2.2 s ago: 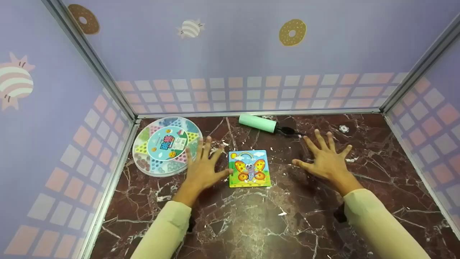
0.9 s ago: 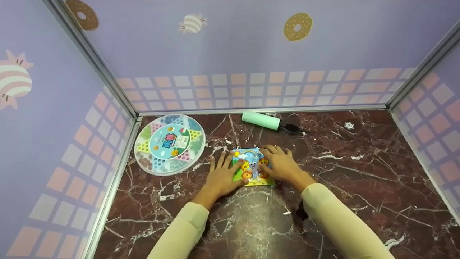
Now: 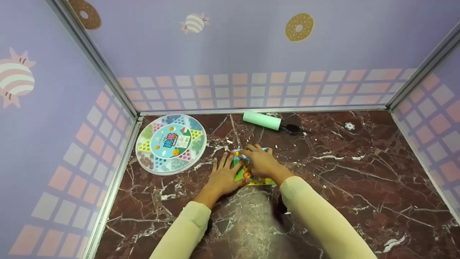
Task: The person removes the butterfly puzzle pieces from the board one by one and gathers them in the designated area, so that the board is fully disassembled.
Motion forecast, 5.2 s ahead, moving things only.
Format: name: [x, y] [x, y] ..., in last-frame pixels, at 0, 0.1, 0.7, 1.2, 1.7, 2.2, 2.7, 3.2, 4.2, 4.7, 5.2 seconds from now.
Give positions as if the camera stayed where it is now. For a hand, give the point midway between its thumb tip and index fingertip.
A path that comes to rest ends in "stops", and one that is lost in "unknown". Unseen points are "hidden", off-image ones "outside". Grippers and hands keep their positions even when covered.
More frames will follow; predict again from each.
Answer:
jigsaw piece with yellow sun: [239, 154] [239, 154] [238, 154] [239, 155] [239, 155] [240, 155] [239, 155] [239, 156] [241, 156] [253, 158] [267, 156]
right hand: [241, 156] [239, 157] [235, 155] [235, 153] [235, 153] [235, 153] [235, 152] [234, 153] [237, 156] [248, 158] [261, 156]

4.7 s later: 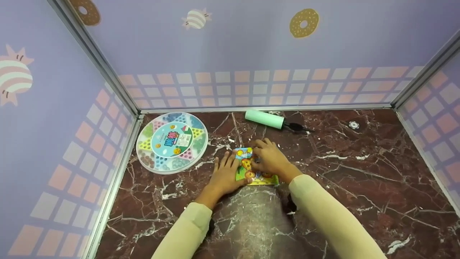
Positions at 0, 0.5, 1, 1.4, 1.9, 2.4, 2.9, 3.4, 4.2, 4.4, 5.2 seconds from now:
jigsaw piece with yellow sun: [255, 157] [270, 155] [280, 151] [291, 153] stops
right hand: [250, 157] [264, 156] [278, 154] [288, 153] [290, 151] [289, 151] [290, 151] [289, 151] [279, 150] [272, 150] [252, 154]

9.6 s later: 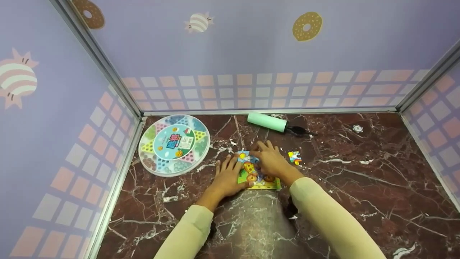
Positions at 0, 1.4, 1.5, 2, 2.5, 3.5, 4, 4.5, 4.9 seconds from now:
blue jigsaw piece with rainbow: [254, 158] [264, 158] [266, 158] [272, 155] [287, 155] [308, 156] stops
right hand: [248, 156] [258, 157] [259, 157] [269, 155] [284, 153] [304, 154] stops

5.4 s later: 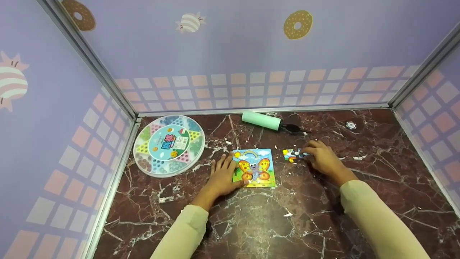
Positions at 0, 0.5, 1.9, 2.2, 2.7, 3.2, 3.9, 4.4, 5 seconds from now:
right hand: [300, 152] [293, 148] [260, 154] [259, 153] stops

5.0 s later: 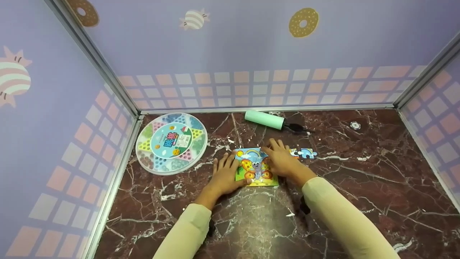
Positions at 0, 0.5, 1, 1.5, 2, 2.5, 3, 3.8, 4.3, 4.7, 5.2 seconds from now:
blue jigsaw piece with cloud: [265, 154] [266, 154] [270, 153] [283, 152] [302, 151] [312, 152] [320, 152] [320, 153] stops
right hand: [258, 153] [259, 153] [263, 153] [278, 150] [296, 149] [307, 150] [316, 150] [318, 151] [316, 151] [298, 146] [269, 154]

